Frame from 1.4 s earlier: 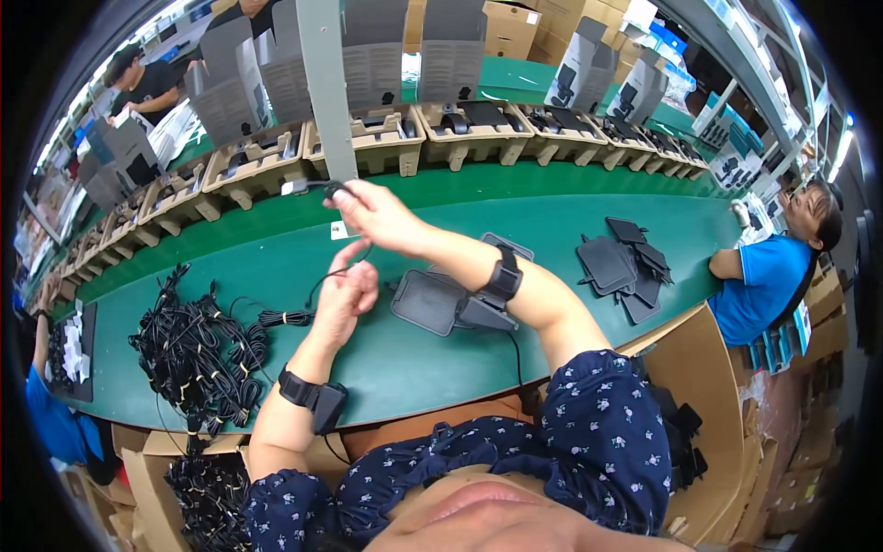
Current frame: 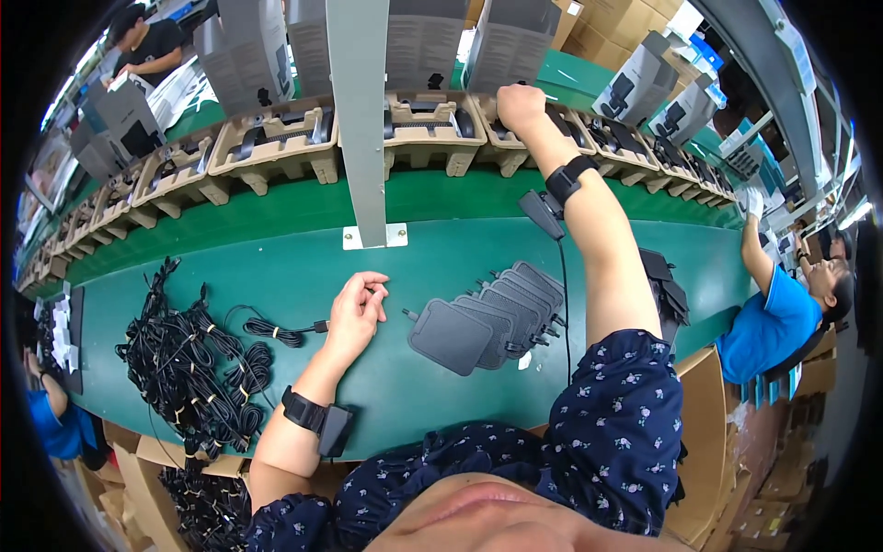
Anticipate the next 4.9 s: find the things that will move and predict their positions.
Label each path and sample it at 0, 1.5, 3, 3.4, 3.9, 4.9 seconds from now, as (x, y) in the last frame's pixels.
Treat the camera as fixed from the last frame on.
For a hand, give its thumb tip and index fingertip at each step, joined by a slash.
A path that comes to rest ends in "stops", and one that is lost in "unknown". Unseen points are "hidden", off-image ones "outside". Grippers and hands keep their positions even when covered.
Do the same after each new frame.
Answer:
coiled black USB cable: (275, 331) (275, 331) (365, 285) (360, 283) (355, 283) (359, 291)
black square plastic pad: (450, 335) (450, 335) (462, 251) (497, 110) (471, 100) (464, 113)
left hand: (381, 294)/(384, 281) (370, 284)/(374, 277) (371, 286)/(356, 278) (367, 288)/(352, 279) (364, 291)/(350, 283) (368, 290)/(351, 261)
right hand: (508, 103)/(508, 106) (499, 126)/(500, 110) (459, 211)/(461, 208) (518, 88)/(519, 79) (487, 75)/(488, 68) (382, 283)/(365, 253)

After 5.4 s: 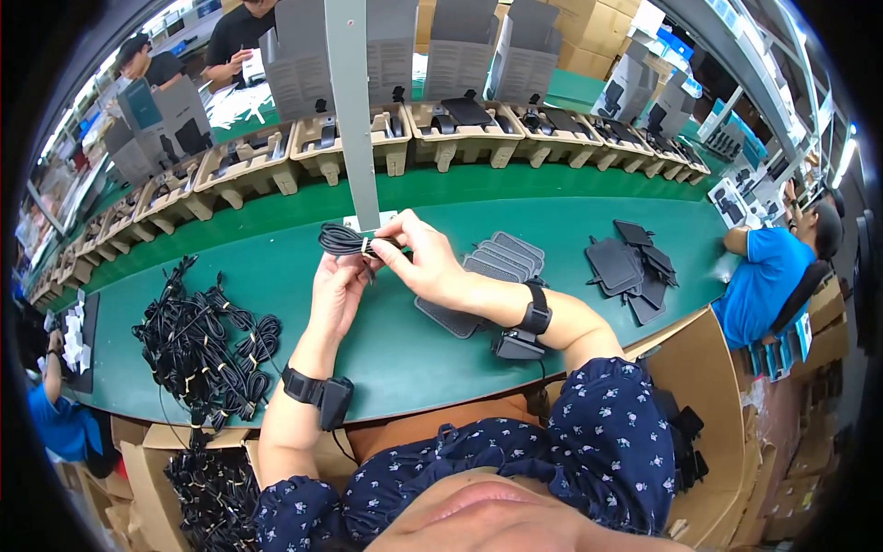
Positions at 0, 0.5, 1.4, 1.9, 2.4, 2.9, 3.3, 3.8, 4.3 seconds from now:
coiled black USB cable: (350, 241) (371, 302) (378, 283) (368, 268) (422, 103) hidden hidden hidden hidden
left hand: (355, 256)/(356, 238) (380, 270)/(389, 271) (355, 273)/(346, 273) (355, 284)/(350, 278) (350, 286)/(350, 272) (346, 289)/(348, 278) (342, 285)/(346, 276) (338, 285)/(340, 276) (337, 285)/(339, 276)
right hand: (381, 244)/(387, 237) (373, 299)/(349, 271) (387, 295)/(375, 280) (373, 278)/(365, 279) (421, 106)/(432, 92) (427, 107)/(434, 108) (418, 99)/(436, 103) (431, 109)/(442, 102) (440, 112)/(449, 103)

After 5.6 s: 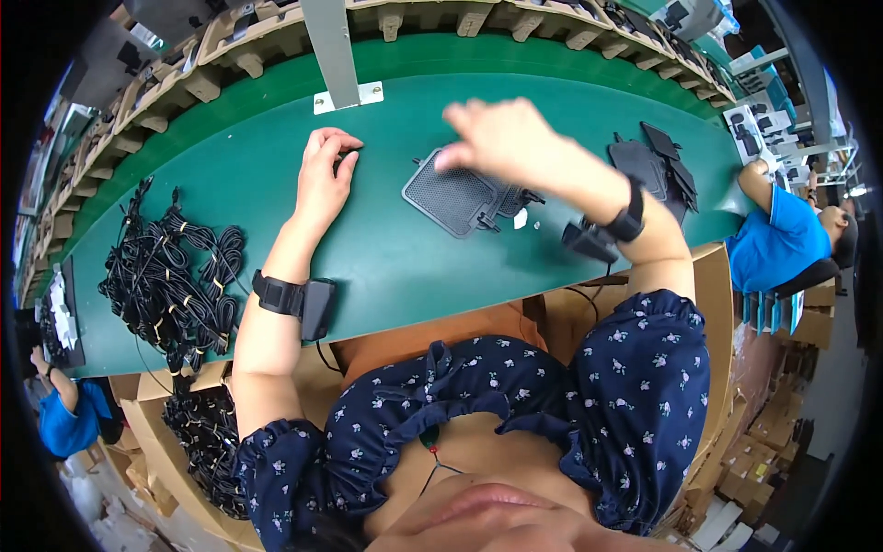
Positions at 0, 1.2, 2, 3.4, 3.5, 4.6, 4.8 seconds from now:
black square plastic pad: (448, 196) outside hidden outside stops
coiled black USB cable: hidden (239, 251) (239, 251) (300, 71) (309, 72) outside outside
coiled black USB cable: hidden hidden hidden (254, 210) (254, 210) (298, 149) (306, 149)
left hand: (355, 156)/(359, 146) (364, 163)/(368, 154) (372, 156)/(379, 147) (331, 124)/(352, 117) (339, 130)/(360, 130) (313, 147)/(304, 126) (324, 152)/(315, 143)
right hand: (449, 151)/(462, 109) outside (339, 35)/(354, 40) (335, 60)/(322, 80) (337, 71)/(329, 78) outside outside

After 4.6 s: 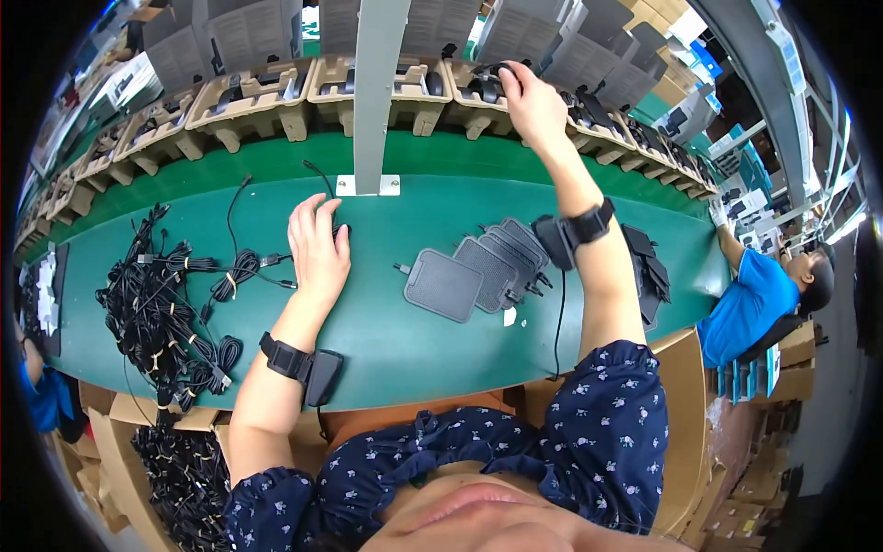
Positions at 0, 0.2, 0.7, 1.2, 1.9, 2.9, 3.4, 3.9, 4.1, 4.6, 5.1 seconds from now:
black square plastic pad: (443, 286) (443, 286) (443, 286) (443, 286) (443, 286) (411, 256) (440, 110) (451, 74) (444, 88) (461, 83) (461, 83)
coiled black USB cable: (335, 225) (340, 226) (340, 223) (336, 227) (336, 230) (376, 252) (366, 225) (376, 235) (380, 234) (368, 247) (399, 168)
left hand: (341, 223)/(338, 200) (349, 229)/(343, 219) (347, 227)/(343, 224) (342, 229)/(338, 226) (344, 231)/(327, 209) (402, 259)/(391, 253) (380, 241)/(378, 237) (388, 255)/(382, 246) (386, 254)/(381, 245) (381, 245)/(387, 245) (343, 213)/(322, 176)
right hand: (504, 74)/(508, 67) (490, 63)/(495, 63) (465, 64)/(472, 65) (465, 72)/(468, 72) (445, 223)/(442, 185) (408, 238)/(404, 229) (478, 99)/(481, 94) (473, 51)/(473, 45) (453, 79)/(455, 73) (374, 238)/(358, 201) (391, 190)/(397, 171)

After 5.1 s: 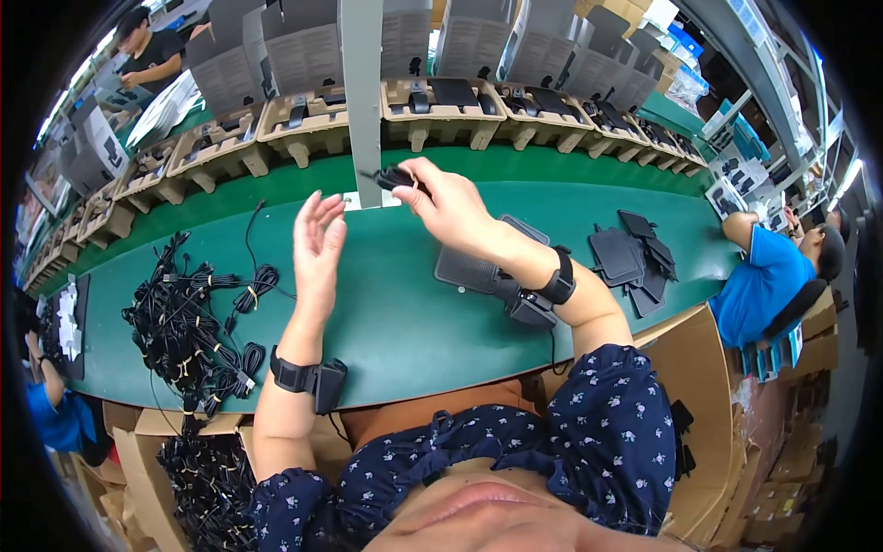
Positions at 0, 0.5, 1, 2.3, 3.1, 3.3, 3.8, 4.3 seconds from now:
black square plastic pad: (465, 269) (465, 269) (465, 269) (465, 269) (465, 269) (465, 269) (465, 269) (439, 270)
coiled black USB cable: (397, 179) (384, 216) (436, 139) hidden hidden hidden hidden hidden
coiled black USB cable: (255, 290) (255, 290) (255, 290) (255, 290) (255, 290) (255, 290) (294, 279) (341, 267)
left hand: (353, 225)/(332, 193) (394, 255)/(402, 263) (386, 257)/(387, 244) (393, 247)/(398, 246) (393, 247)/(398, 248) (384, 243)/(388, 243) (278, 273)/(248, 262) (348, 247)/(339, 248)
right hand: (396, 200)/(400, 182) (391, 226)/(393, 206) (442, 150)/(450, 130) (418, 84)/(428, 74) (438, 95)/(434, 87) (435, 94)/(434, 89) (445, 98)/(442, 84) (457, 292)/(432, 237)

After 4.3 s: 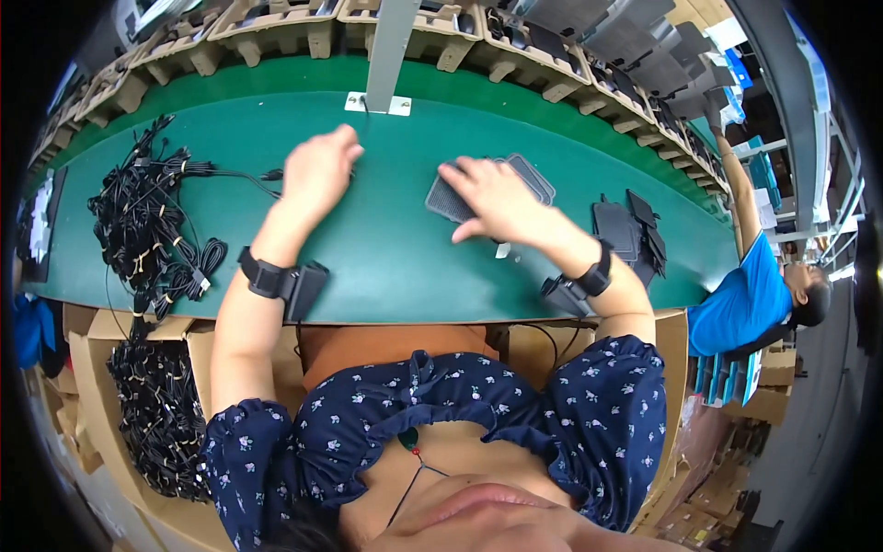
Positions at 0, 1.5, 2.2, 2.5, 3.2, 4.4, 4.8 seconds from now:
black square plastic pad: (450, 197) hidden (455, 6) stops
coiled black USB cable: (345, 168) (361, 184) (398, 102) (411, 81) (392, 144) hidden hidden
left hand: (355, 149)/(343, 148) (370, 193)/(369, 167) (383, 133)/(356, 94) (423, 206)/(428, 207) (402, 168)/(404, 183) (361, 154)/(363, 150) (360, 153)/(361, 149)
right hand: (462, 226)/(452, 161) (488, 24)/(492, 27) (402, 114)/(405, 91) (425, 77)/(392, 71) (399, 147)/(389, 123) (417, 8)/(420, 6) (409, 5)/(417, 3)

